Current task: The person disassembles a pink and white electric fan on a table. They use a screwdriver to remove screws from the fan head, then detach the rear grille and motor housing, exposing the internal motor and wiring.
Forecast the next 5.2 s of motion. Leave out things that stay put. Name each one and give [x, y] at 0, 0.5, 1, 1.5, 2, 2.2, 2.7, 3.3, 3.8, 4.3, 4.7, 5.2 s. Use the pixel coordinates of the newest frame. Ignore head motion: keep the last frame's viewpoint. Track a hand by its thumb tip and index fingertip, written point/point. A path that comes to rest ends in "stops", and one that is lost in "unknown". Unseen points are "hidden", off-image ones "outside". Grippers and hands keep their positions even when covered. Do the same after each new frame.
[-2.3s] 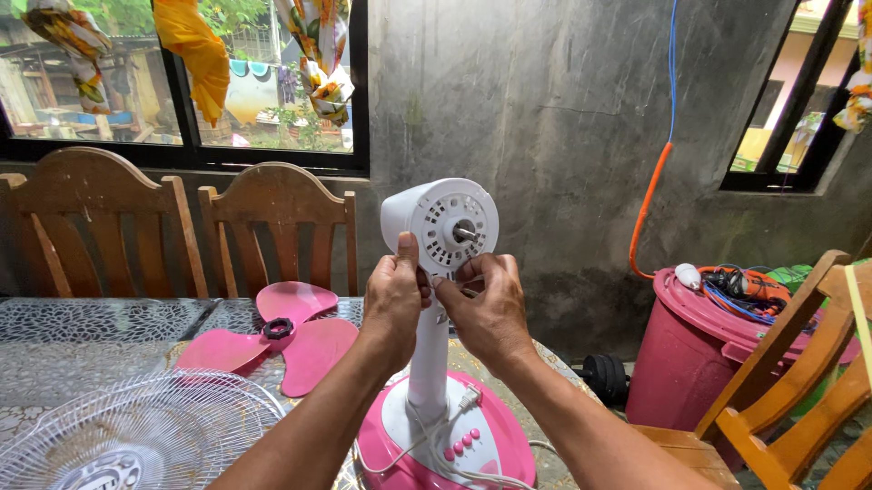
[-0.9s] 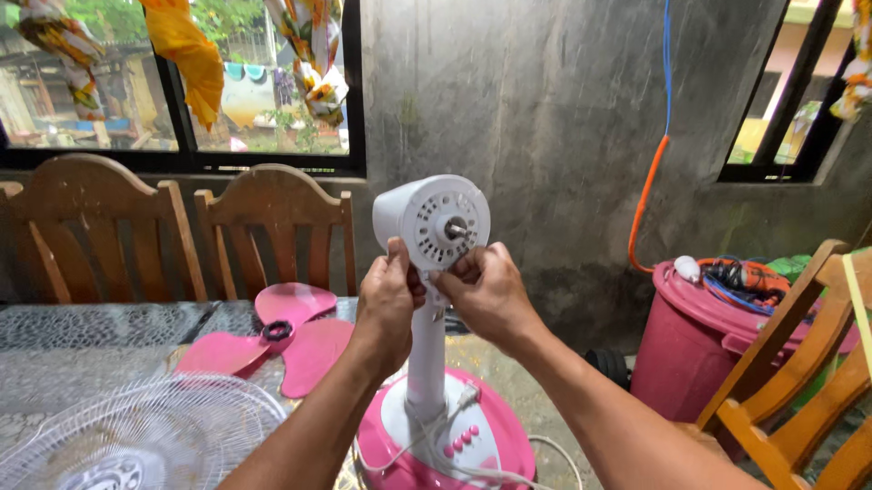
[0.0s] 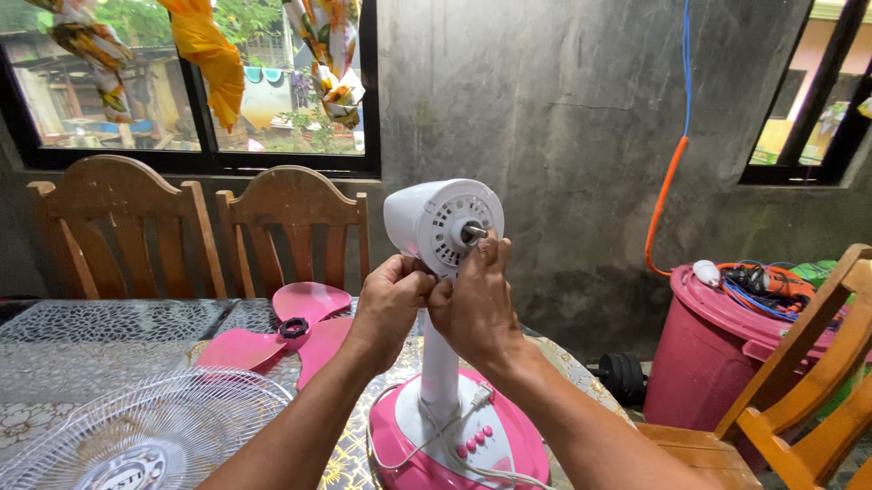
white plastic motor housing: [410, 218] [398, 222] [400, 222] [400, 222] [397, 219] [394, 218] [390, 219] [390, 218] [392, 220] [389, 219] [398, 220] [397, 220]
left hand: [427, 271]/[433, 271] [437, 288]/[433, 277] [434, 283]/[432, 274] [439, 284]/[437, 278] [436, 286]/[425, 277] [433, 287]/[424, 276] [436, 288]/[429, 280] [436, 287]/[424, 277] [440, 283]/[422, 280] [436, 289]/[419, 274] [430, 285]/[425, 275] [424, 280]/[435, 275]
right hand: [444, 280]/[486, 227] [446, 291]/[491, 220] [442, 286]/[503, 202] [441, 282]/[509, 193] [433, 273]/[449, 245] [437, 277]/[429, 256] [434, 281]/[433, 249] [433, 278]/[460, 230] [440, 280]/[431, 263] [445, 279]/[449, 246] [443, 281]/[470, 242] [435, 283]/[473, 243]

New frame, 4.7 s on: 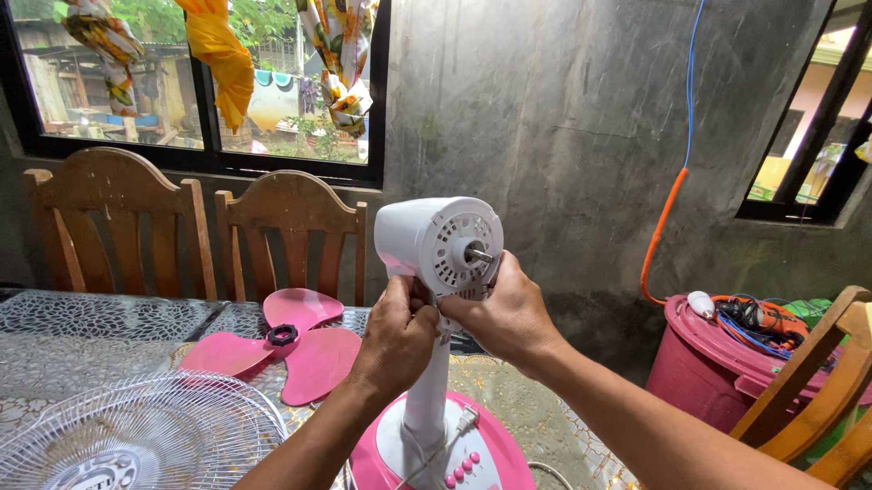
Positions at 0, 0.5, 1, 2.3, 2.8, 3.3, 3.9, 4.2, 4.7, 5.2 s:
pink and white electric fan body: [435, 373] [431, 375] [429, 379] [436, 373] [446, 377] [447, 374] [441, 382] [442, 374] [450, 380] [456, 383]
round white perforated motor cover: [465, 249] [464, 250] [457, 254] [471, 262] [476, 262] [479, 262] [475, 262] [477, 262] stops
white plastic motor housing: [402, 237] [401, 237] [391, 239] [407, 274] [409, 289] [412, 286] [405, 290] [410, 290] [413, 266] [420, 268]
left hand: [430, 306]/[426, 295] [424, 301]/[436, 296] [405, 276]/[428, 299] [439, 315]/[487, 202] [471, 321]/[477, 209] [469, 311]/[489, 210] [465, 300]/[478, 208] [482, 310]/[480, 210] [486, 308]/[488, 205] [486, 308]/[488, 225]
right hand: [444, 303]/[474, 265] [435, 305]/[477, 266] [425, 309]/[464, 266] [449, 318]/[489, 251] [471, 310]/[485, 275] [472, 308]/[486, 275] [485, 304]/[482, 275] [487, 308]/[488, 279] [476, 305]/[488, 297] [479, 317]/[487, 301]

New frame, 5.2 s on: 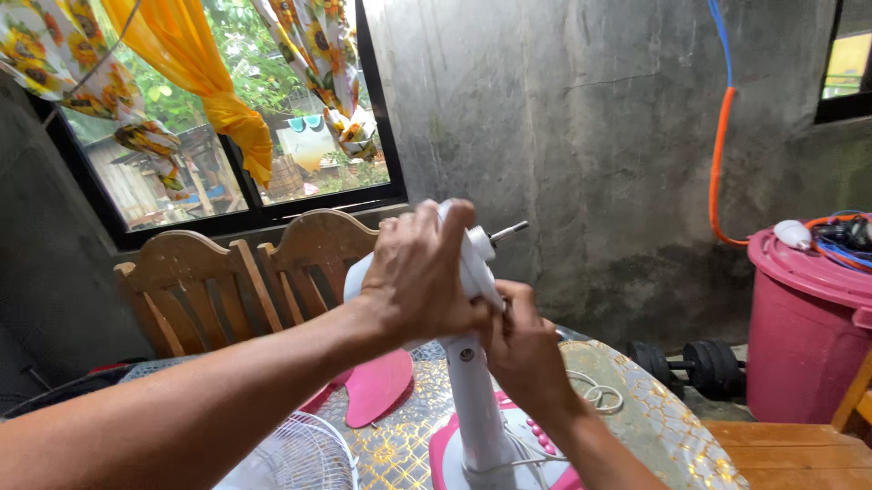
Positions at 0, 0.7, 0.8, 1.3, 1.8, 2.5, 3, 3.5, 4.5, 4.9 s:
left hand: [482, 301]/[460, 219] [467, 309]/[459, 224] [466, 310]/[459, 224] [461, 316]/[460, 229] [463, 319]/[460, 229] [460, 321]/[461, 230] [462, 318]/[465, 225] [459, 315]/[434, 204] [464, 319]/[441, 212] [461, 314]/[441, 210]
right hand: [485, 310]/[492, 291] [497, 298]/[494, 291] [497, 299]/[495, 291] [494, 304]/[503, 283] [495, 293]/[493, 286] [500, 315]/[522, 319] [491, 315]/[487, 252] [487, 317]/[493, 238] [496, 318]/[487, 252] [490, 313]/[485, 254]

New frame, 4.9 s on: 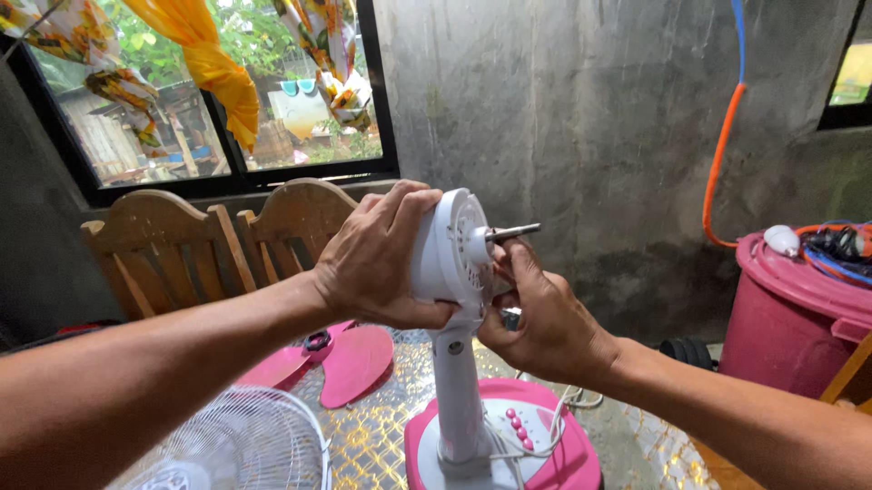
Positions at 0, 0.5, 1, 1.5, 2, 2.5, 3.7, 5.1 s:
pink and white electric fan body: [456, 372] [454, 374] [456, 372] [457, 371] [459, 372] [456, 369] [458, 393] [460, 392]
round white perforated motor cover: [470, 249] [468, 247] [471, 247] [472, 246] [475, 245] [536, 225] [536, 231] [571, 310]
white plastic motor housing: [406, 259] [404, 258] [406, 256] [407, 254] [411, 255] [405, 256] [414, 261] [358, 256]
left hand: [452, 309]/[439, 195] [456, 304]/[435, 202] [460, 305]/[437, 203] [459, 303]/[436, 204] [463, 305]/[434, 204] [440, 307]/[428, 201] [482, 309]/[445, 188] [392, 246]/[310, 214]
right hand: [483, 311]/[483, 246] [490, 307]/[483, 238] [496, 323]/[500, 289] [480, 323]/[494, 272] [485, 319]/[493, 267] [574, 240]/[562, 237] [558, 270]/[541, 267] [601, 337]/[576, 335]

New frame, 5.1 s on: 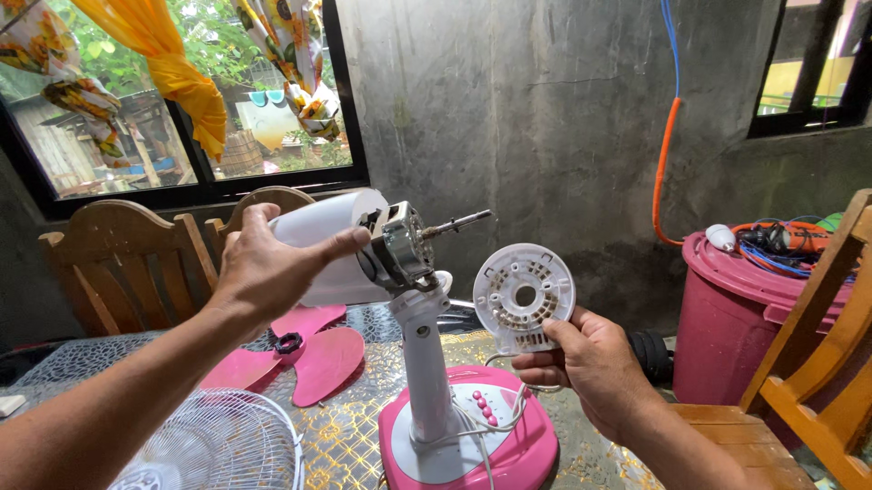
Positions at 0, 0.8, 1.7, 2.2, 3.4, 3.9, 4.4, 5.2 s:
round white perforated motor cover: [525, 295] [497, 329] [416, 330] [419, 356] [249, 379] [250, 399] [238, 408] [358, 379]
white plastic motor housing: [327, 250] [270, 297] [212, 318] [231, 293] [28, 446] [70, 472] [53, 458] [230, 362]
left hand: [359, 238]/[280, 212] [253, 282]/[211, 275] [144, 331]/[138, 313] [215, 293]/[168, 282] outside [46, 482]/outside outside/[15, 417] [263, 420]/[203, 330]
right hand: [551, 317]/[531, 318] [529, 352]/[510, 353] [448, 350]/[435, 351] [448, 370]/[438, 370] [285, 387]/[270, 406] [277, 409]/[264, 425] [264, 435]/[263, 412] [380, 401]/[377, 381]

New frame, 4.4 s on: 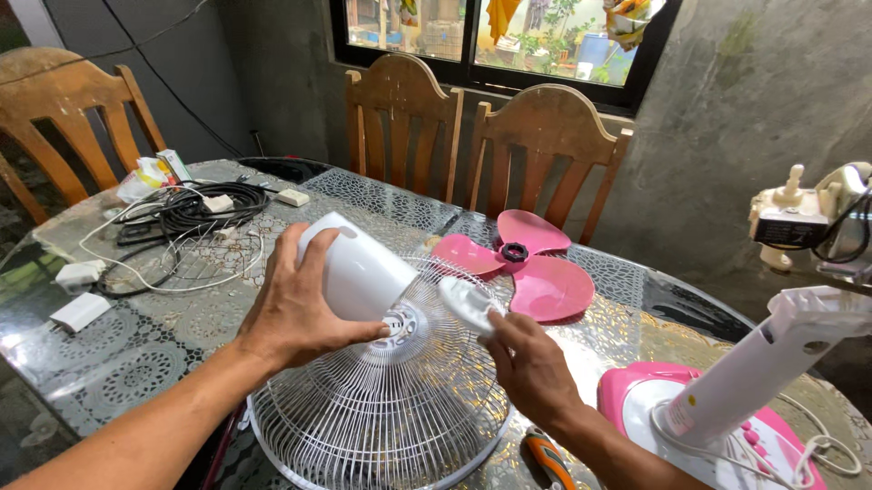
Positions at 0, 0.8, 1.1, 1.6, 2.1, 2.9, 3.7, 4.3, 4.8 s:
round white perforated motor cover: [471, 304] [583, 332] [595, 334] [624, 330] [615, 335] [618, 334] [628, 341] [634, 350] [671, 371]
white plastic motor housing: [354, 274] [535, 256] [574, 246] [615, 276] [623, 319] [607, 333] [617, 358] [641, 374] [678, 416]
left hand: [382, 336]/[341, 227] [506, 332]/[494, 221] [528, 323]/[520, 219] [554, 358]/[570, 258] [555, 401]/[601, 320] [548, 404]/[597, 332] [556, 415]/[595, 339] [565, 414]/[604, 332] [586, 401]/[625, 314]
right hand: [488, 341]/[489, 318] [593, 369]/[596, 347] [602, 374]/[603, 348] [624, 370]/[633, 363] [599, 370]/[602, 370] [603, 365]/[602, 355] [607, 374]/[606, 358] [623, 382]/[624, 362] [651, 371]/[652, 347]

